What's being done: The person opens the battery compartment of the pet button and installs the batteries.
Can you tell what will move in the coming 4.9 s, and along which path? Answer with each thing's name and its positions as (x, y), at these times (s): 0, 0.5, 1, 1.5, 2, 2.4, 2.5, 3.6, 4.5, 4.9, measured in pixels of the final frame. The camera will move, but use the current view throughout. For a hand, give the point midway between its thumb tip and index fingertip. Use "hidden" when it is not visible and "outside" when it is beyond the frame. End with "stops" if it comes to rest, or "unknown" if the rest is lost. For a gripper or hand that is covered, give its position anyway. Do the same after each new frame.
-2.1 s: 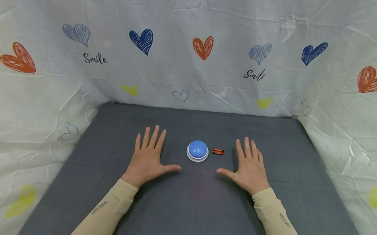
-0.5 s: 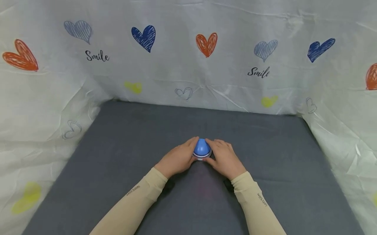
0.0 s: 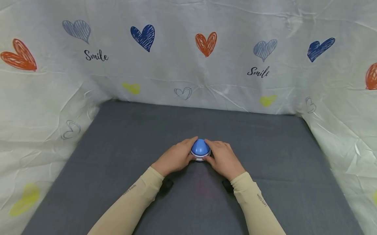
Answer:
blue and white pet button: (200, 150) (202, 148) (204, 143) (204, 147) stops
left hand: (185, 146) (188, 143) (187, 138) (190, 143) (190, 146) (190, 151) (190, 149) stops
right hand: (192, 148) (195, 147) (197, 141) (200, 142) (199, 142) (199, 142) (198, 142) (193, 148) (192, 151) (192, 152)

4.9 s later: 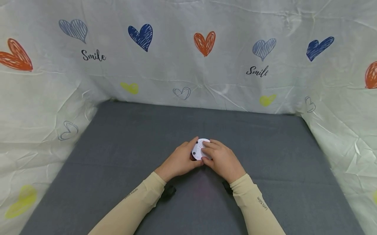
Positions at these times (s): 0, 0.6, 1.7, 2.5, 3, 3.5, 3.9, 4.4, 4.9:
white battery cover: (201, 154) (201, 154) (200, 153) (243, 159) hidden hidden hidden (244, 160) (244, 160)
red and black battery: hidden hidden hidden (221, 149) (221, 149) (221, 148) (222, 145) (205, 152) (204, 151)
right hand: (191, 152) (190, 153) (194, 156) (230, 161) (213, 147) (210, 148) (211, 146) (196, 151) (198, 145)

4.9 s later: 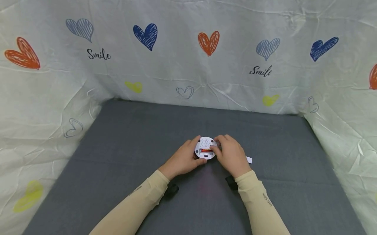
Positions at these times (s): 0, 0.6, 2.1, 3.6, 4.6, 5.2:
red and black battery: hidden hidden (221, 156) (202, 153) (206, 153) (206, 153)
right hand: (201, 144) (200, 144) (209, 149) (189, 152) (196, 144) (196, 147)

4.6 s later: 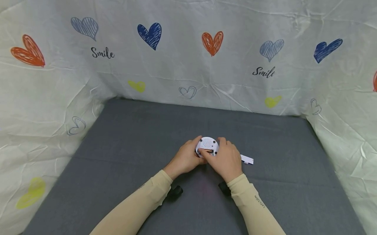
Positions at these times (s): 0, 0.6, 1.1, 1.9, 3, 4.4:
white battery cover: (247, 160) (247, 160) (247, 160) (247, 159) (229, 150) (206, 153)
right hand: (198, 144) (198, 147) (198, 148) (230, 159) (217, 153) (198, 154)

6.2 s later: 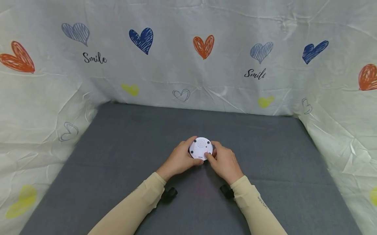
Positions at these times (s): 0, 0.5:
left hand: (188, 147) (190, 138)

